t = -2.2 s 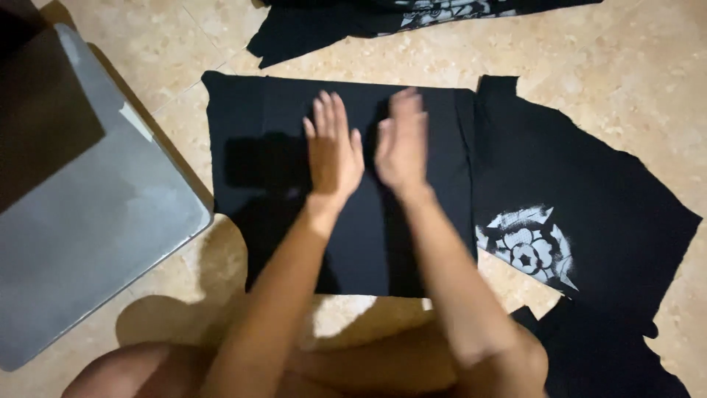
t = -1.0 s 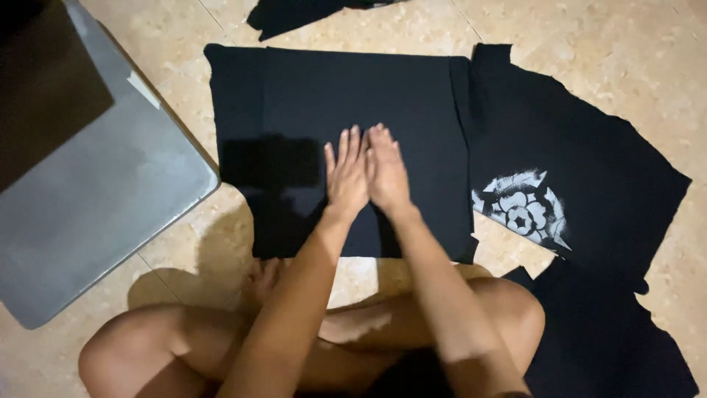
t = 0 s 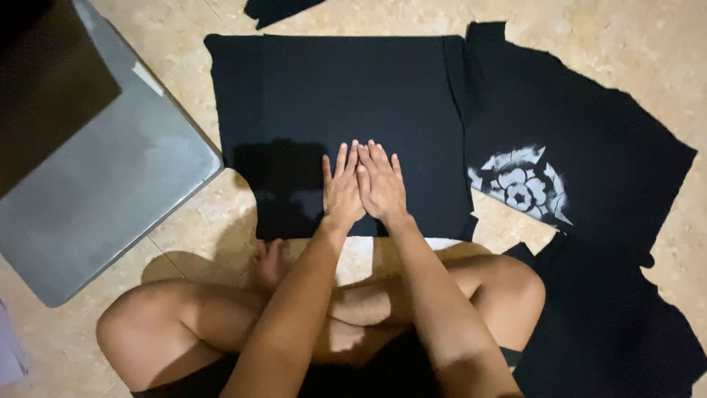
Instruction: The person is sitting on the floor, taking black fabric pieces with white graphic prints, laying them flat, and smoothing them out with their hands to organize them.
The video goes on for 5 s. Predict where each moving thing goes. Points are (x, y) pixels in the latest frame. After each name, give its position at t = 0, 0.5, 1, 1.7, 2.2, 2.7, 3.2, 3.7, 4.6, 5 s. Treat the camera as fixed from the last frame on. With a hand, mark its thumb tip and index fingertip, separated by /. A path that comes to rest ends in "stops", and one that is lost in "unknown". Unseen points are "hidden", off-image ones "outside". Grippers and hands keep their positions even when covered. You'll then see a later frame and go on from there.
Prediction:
left hand: (367, 177)/(367, 150) (313, 168)/(290, 144) (355, 187)/(347, 158) (350, 192)/(346, 162) stops
right hand: (360, 168)/(360, 148) (436, 160)/(459, 140) (357, 193)/(365, 162) (362, 188)/(375, 157) (362, 187)/(374, 157) (360, 187)/(374, 156) (359, 190)/(371, 159) stops

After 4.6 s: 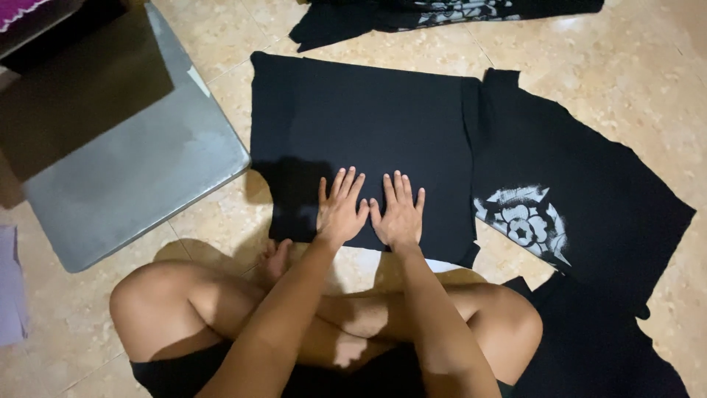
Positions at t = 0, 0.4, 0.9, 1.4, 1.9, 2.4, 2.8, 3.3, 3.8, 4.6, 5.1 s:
black fabric piece with curved cutout: (597, 354) (597, 354) (597, 354) (597, 354) (597, 354) (597, 354) outside outside outside outside (611, 391)
left hand: (364, 202)/(363, 176) (364, 202)/(363, 176) (363, 202)/(362, 177) (371, 208)/(370, 180) (481, 252)/(491, 226) outside outside (535, 379)/(538, 376) outside outside outside
right hand: (372, 201)/(385, 177) (372, 201)/(385, 177) (371, 201)/(385, 177) (394, 191)/(399, 175) outside outside outside outside outside outside outside

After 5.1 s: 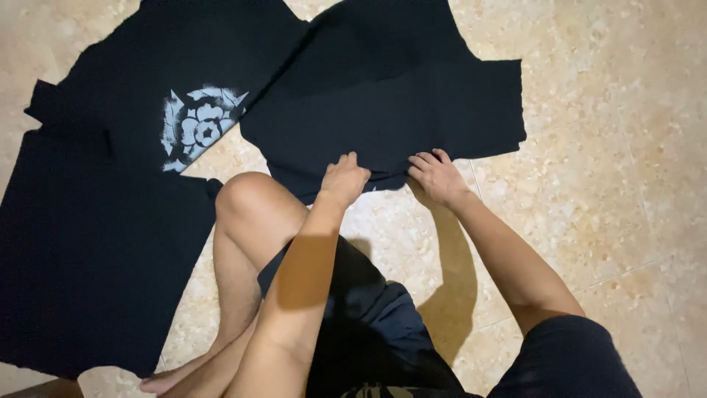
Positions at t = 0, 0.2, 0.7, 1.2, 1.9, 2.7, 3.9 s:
black fabric piece with curved cutout: (381, 99) (381, 89) (380, 83) (369, 98) stops
left hand: (364, 176)/(368, 178) (376, 176)/(362, 151) (359, 151)/(348, 151) (129, 196)/(119, 180) (117, 298)/(84, 296) (116, 299)/(85, 296) (73, 328)/(99, 345)
right hand: (411, 183)/(412, 171) (410, 134)/(418, 138) (409, 136)/(423, 147) (256, 106)/(264, 101) (107, 305)/(91, 278) (128, 237)/(120, 203) (117, 196)/(159, 178)

